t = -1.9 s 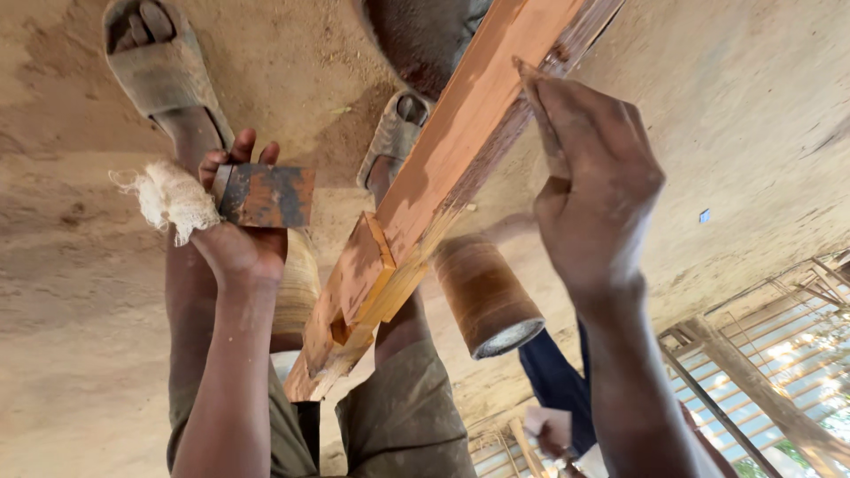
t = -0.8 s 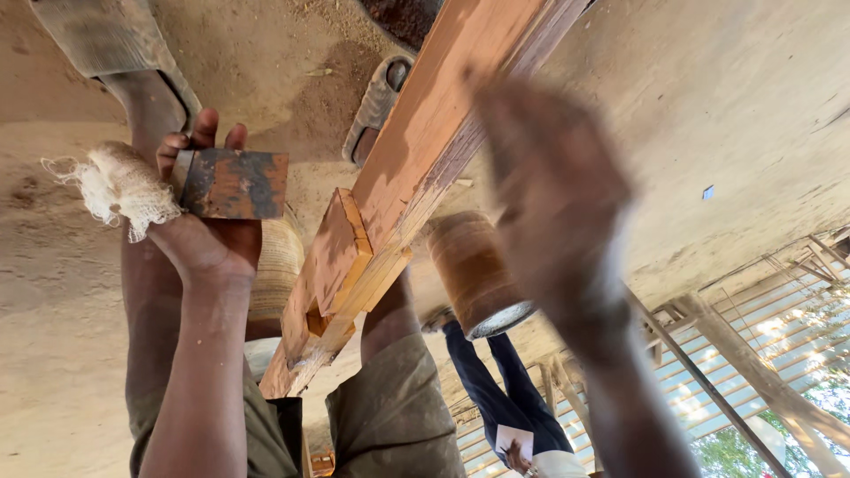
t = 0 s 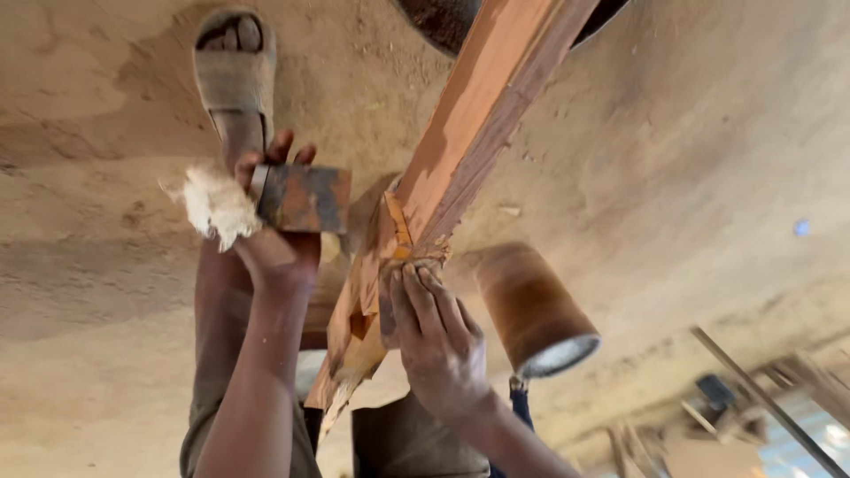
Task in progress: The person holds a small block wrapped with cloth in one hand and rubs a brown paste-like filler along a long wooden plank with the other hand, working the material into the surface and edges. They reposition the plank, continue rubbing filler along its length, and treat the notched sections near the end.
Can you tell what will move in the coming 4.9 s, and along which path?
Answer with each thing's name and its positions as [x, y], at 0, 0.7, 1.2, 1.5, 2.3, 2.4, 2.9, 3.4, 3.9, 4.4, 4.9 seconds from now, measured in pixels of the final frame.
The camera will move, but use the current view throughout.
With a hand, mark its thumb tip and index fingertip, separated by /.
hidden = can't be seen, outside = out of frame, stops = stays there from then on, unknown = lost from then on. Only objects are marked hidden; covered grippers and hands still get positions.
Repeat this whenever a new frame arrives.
rusty metal scraper with a shiny edge: [301, 198] [261, 231] [274, 243] [281, 243] [284, 245] [283, 245] [279, 241] [282, 249] stops
thin filler-coated spreading blade: [392, 300] [404, 314] [419, 314] [407, 280] [448, 265] [436, 280] [410, 301] [435, 309] [433, 308] [422, 341] [386, 382]
left hand: [219, 195]/[260, 176] [183, 202]/[224, 195] [210, 218]/[241, 212] [214, 223]/[248, 216] [221, 223]/[250, 215] [221, 224]/[250, 214] [216, 218]/[244, 208] [222, 226]/[249, 219] [224, 225]/[252, 217] [222, 220]/[248, 215] [227, 234]/[255, 222]
right hand: [417, 304]/[401, 263] [420, 314]/[411, 285] [421, 305]/[417, 274] [420, 291]/[425, 264] [441, 253]/[448, 230] [427, 272]/[434, 250] [416, 303]/[421, 274] [430, 303]/[433, 282] [434, 299]/[433, 274] [424, 332]/[416, 302] [392, 386]/[388, 354]

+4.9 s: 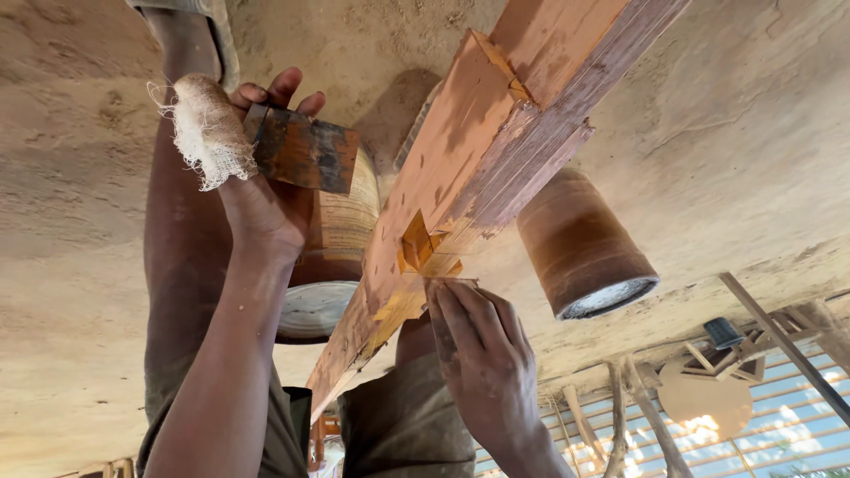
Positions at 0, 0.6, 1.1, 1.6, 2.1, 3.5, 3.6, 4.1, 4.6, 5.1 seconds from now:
rusty metal scraper with a shiny edge: [301, 150] [268, 322] [194, 312] [208, 317] [204, 304] [210, 294] [209, 293] [213, 292] [199, 282] [215, 287]
thin filler-coated spreading blade: [440, 323] [525, 323] [435, 458] [410, 339] [385, 311] [405, 335] [428, 322] [452, 308] [419, 310] [424, 306]
left hand: [220, 114]/[259, 101] [144, 308]/[225, 294] [143, 278]/[167, 283] [128, 330]/[177, 303] [130, 314]/[177, 296] [136, 299]/[184, 285] [137, 290]/[180, 285] [139, 300]/[184, 285] [130, 275]/[168, 274] [143, 282]/[185, 274]
right hand: [446, 328]/[442, 289] [546, 338]/[532, 296] [443, 475]/[439, 441] [411, 327]/[409, 310] [409, 318]/[392, 292] [415, 331]/[399, 308] [430, 314]/[418, 300] [463, 320]/[445, 287] [437, 309]/[413, 293] [442, 316]/[420, 291]

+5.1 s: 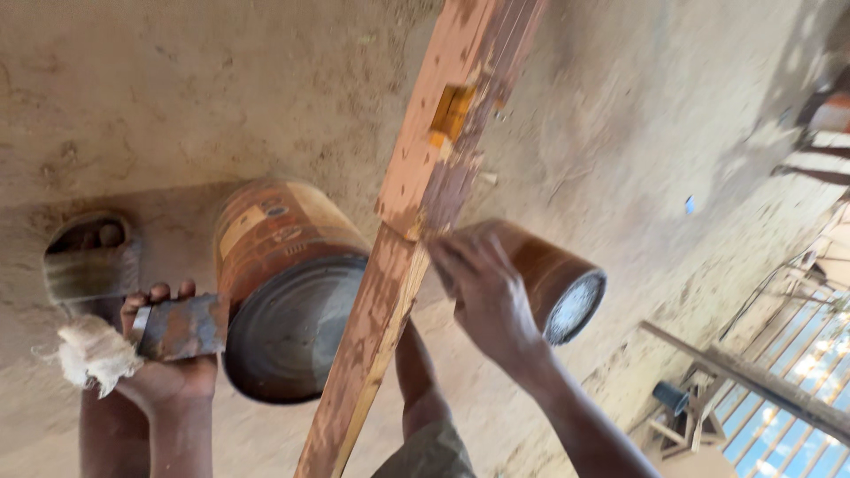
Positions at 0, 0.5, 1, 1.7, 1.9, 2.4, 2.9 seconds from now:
rusty metal scraper with a shiny edge: [179, 328] [163, 312] [191, 347] [142, 375] [154, 373] [164, 369] [167, 369]
thin filler-coated spreading blade: [442, 270] [444, 249] [441, 276] [410, 303] [370, 415] [463, 272] [389, 414]
left hand: [79, 325]/[142, 310] [65, 304]/[123, 289] [81, 345]/[146, 332] [64, 370]/[107, 363] [57, 374]/[114, 361] [53, 377]/[129, 351] [73, 366]/[130, 352]
right hand: [461, 281]/[438, 248] [460, 259]/[439, 234] [449, 298]/[433, 269] [416, 321]/[417, 284] [386, 436]/[372, 388] [466, 280]/[465, 256] [421, 413]/[392, 388]

